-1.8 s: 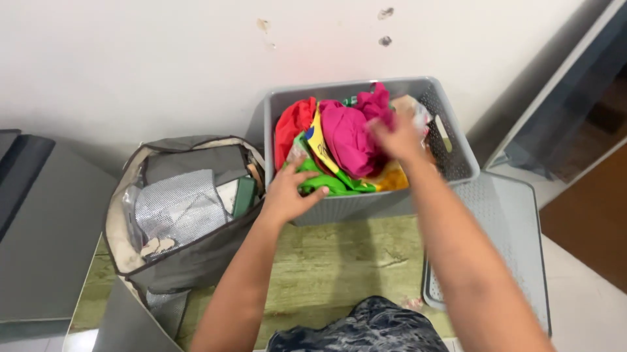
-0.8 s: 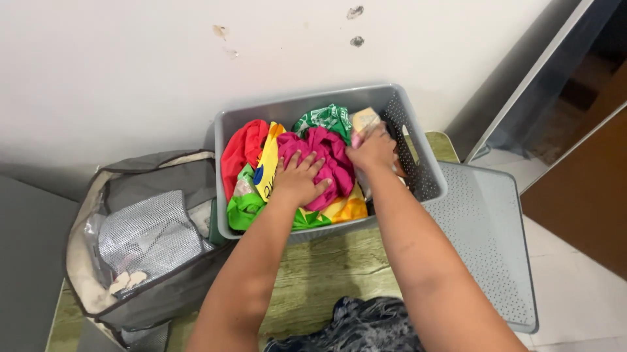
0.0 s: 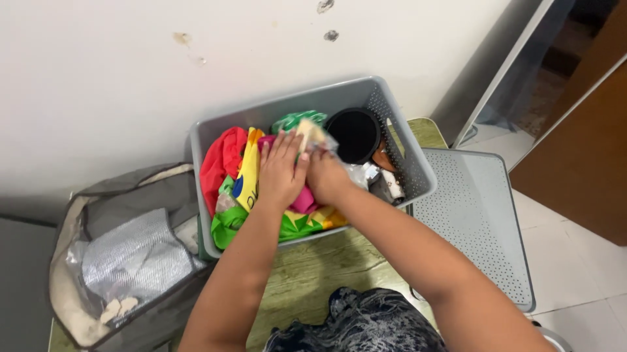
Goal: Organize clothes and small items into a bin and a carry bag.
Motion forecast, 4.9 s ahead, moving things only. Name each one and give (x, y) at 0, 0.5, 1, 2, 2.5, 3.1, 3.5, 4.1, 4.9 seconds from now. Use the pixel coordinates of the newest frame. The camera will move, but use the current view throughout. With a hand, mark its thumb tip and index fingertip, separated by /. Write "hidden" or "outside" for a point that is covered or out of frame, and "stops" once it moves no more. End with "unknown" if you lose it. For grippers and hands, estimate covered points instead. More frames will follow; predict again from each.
gray perforated plastic bin: (312, 166) (312, 166) (312, 166) (309, 175) (310, 193) (312, 176) (311, 175) (314, 171) (310, 168)
magenta garment: (299, 191) (287, 172) (272, 180) (288, 174) stops
clear plastic bag of pink and yellow items: (318, 142) (327, 139) (357, 138) stops
gray fabric carry bag: (127, 259) (127, 259) (127, 259) (127, 259) (127, 259) (127, 259) (127, 259) (146, 266) (154, 307)
left hand: (306, 158)/(301, 135) (255, 183)/(217, 157) (266, 202)/(224, 180) (270, 193)/(231, 171) (245, 241)/(231, 237) (264, 237)/(237, 230) (256, 245)/(235, 234) (207, 317)/(181, 302) outside
right hand: (314, 176)/(312, 152) (322, 163)/(327, 140) (273, 181)/(275, 144) (286, 243)/(298, 211) (294, 251)/(311, 224) (286, 232)/(301, 199) stops

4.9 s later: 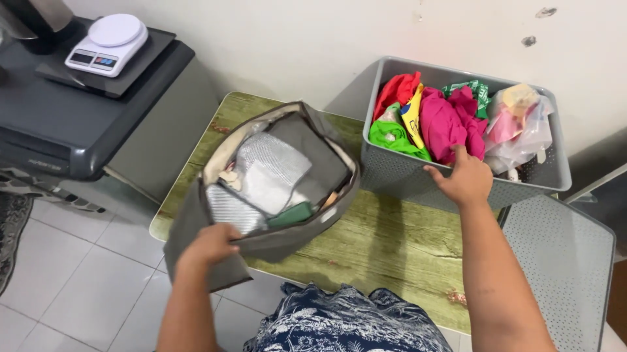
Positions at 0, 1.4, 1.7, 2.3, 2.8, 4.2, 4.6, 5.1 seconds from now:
gray fabric carry bag: (276, 182) (269, 190) (279, 205) (281, 206) (280, 209) (289, 209) (291, 211) (265, 151)
left hand: (236, 250)/(235, 236) (295, 257)/(287, 255) (292, 274)/(280, 260) (293, 269)/(293, 253) (293, 225)/(288, 224) (229, 221)/(192, 205) (235, 250)/(221, 252) (202, 190)/(196, 188)
right hand: (425, 169)/(454, 147) (349, 254)/(337, 250) (338, 295)/(337, 280) (339, 224)/(353, 217) (353, 220)/(356, 215) (375, 228)/(384, 226) (332, 244)/(342, 237) (327, 195)/(327, 193)

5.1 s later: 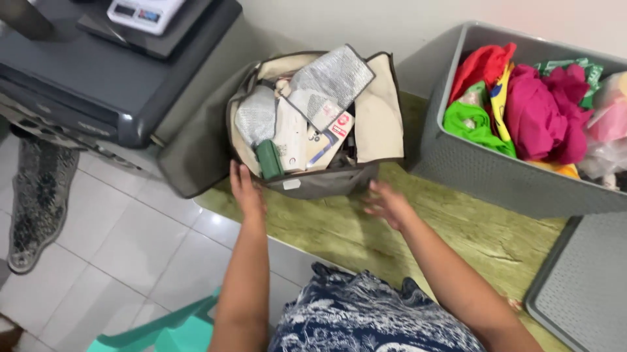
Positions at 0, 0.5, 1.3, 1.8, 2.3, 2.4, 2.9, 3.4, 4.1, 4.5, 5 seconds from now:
silver mesh cloths: (328, 86) (325, 82) (225, 29) (257, 88) (201, 41) (196, 43) (261, 81) (388, 197) (403, 196) stops
small dark green case: (268, 159) (268, 159) (268, 159) (268, 159) (268, 159) (268, 159) (268, 159) (268, 159) (268, 159) (259, 131) hidden
flat white box with QR code: (291, 135) (291, 135) (291, 135) (291, 135) (291, 135) (291, 135) (291, 135) (291, 135) (291, 135) (283, 123) (260, 121)
left hand: (246, 165)/(238, 161) (300, 126)/(282, 106) (217, 44)/(219, 54) (255, 122)/(247, 107) (194, 59)/(189, 57) (193, 60)/(189, 59) (262, 98)/(260, 94) (362, 190)/(372, 195) (338, 209)/(337, 209) (288, 155)/(263, 138) (254, 133)/(243, 128)
right hand: (377, 181)/(373, 177) (376, 241)/(385, 206) (380, 237)/(386, 207) (379, 236)/(385, 206) (379, 237)/(384, 209) (379, 238)/(384, 208) (379, 242)/(380, 208) (448, 223)/(450, 215) (395, 236)/(400, 209) (384, 239)/(383, 217) (384, 242)/(383, 224)

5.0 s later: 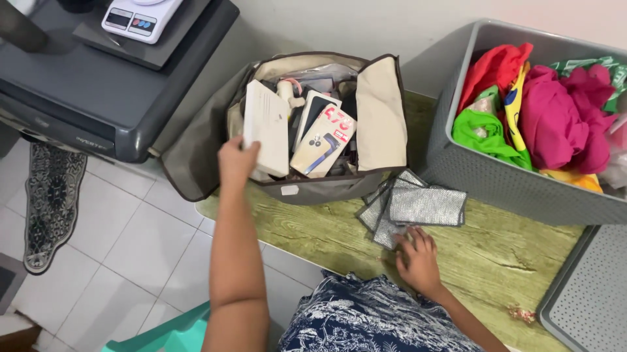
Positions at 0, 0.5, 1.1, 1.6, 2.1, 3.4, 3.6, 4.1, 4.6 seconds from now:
small dark green case: hidden hidden (398, 239) (394, 220) stops
flat white box with QR code: (266, 129) (278, 136) (446, 249) (484, 251) (468, 246) (487, 250) stops
A70 phone box: (323, 141) (323, 141) (323, 141) (323, 141) (331, 140) (446, 236) (459, 225) (472, 223) (472, 223)
iPhone box lid: (316, 110) (316, 110) (316, 110) (316, 110) (316, 110) (316, 110) (323, 125) (332, 125) (292, 98)
black flip wallet case: hidden hidden (304, 123) (304, 123) (304, 123) (304, 123) (304, 123) (313, 107) (269, 76)
left hand: (260, 142)/(249, 137) (241, 171)/(247, 157) (386, 232)/(389, 229) (386, 231)/(376, 218) (320, 158)/(302, 147) (355, 175)/(356, 174) (308, 130)/(301, 130) (322, 140)/(308, 136) (276, 107)/(263, 110)
right hand: (398, 254)/(396, 235) (405, 250)/(402, 235) (472, 260)/(465, 252) (485, 269)/(487, 252) (445, 261)/(452, 238) (448, 248)/(444, 244) (459, 244)/(468, 240) (478, 259)/(499, 252) (474, 260)/(494, 249)

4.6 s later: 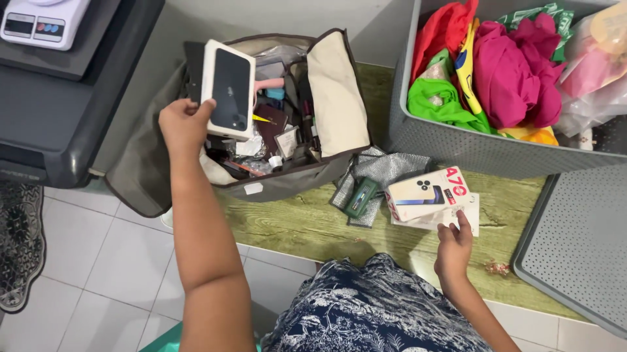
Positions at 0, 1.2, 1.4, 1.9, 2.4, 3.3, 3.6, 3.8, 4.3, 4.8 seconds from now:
iPhone box lid: (229, 90) (262, 118) (286, 129) (394, 225) (460, 274) (455, 243) (468, 255) (460, 266) (452, 283) (572, 300)
black flip wallet case: (196, 70) (258, 115) (266, 121) stops
left hand: (213, 103)/(201, 108) (228, 118)/(235, 134) (255, 143)/(274, 144) (355, 207)/(371, 219) (411, 285)/(419, 251) (418, 271)/(412, 237) (431, 295)/(419, 245) (420, 285)/(407, 224) (414, 292)/(420, 239) (402, 296)/(413, 235)
right hand: (442, 226)/(459, 212) (436, 237)/(450, 219) (433, 237)/(448, 218) (450, 241)/(439, 226) (500, 247)/(481, 240) (475, 241)/(501, 212) (442, 271)/(483, 220) (453, 297)/(473, 239) (457, 317)/(461, 250) (569, 334)/(557, 254)

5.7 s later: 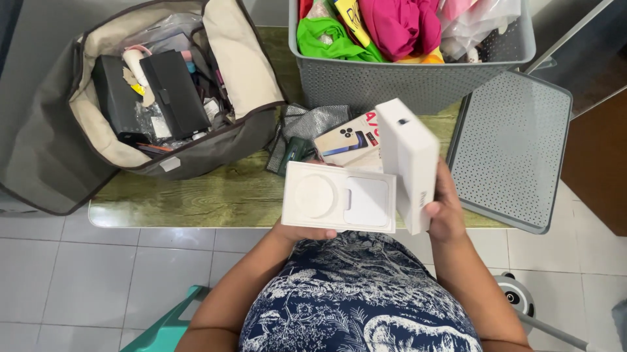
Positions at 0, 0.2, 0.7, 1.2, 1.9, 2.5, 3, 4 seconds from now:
iPhone box lid: (409, 162) (379, 180) (365, 197) (359, 198) (345, 194) (331, 183) (348, 196) (361, 204)
white iPhone box base: (339, 198) (328, 199) (322, 201) (354, 208) (345, 194) (331, 183) (348, 192) (361, 204)
left hand: (333, 233)/(325, 165) (339, 237)/(327, 166) (344, 238)/(344, 182) (348, 227)/(345, 192) (345, 219)/(342, 173) (301, 185)/(304, 179) (303, 200)/(302, 183) (308, 201)/(308, 178)
right hand: (432, 205)/(421, 150) (403, 222)/(398, 160) (387, 238)/(373, 181) (377, 239)/(355, 191) (346, 220)/(352, 184) (373, 193)/(369, 191) (386, 198)/(387, 183) (416, 211)/(413, 212)

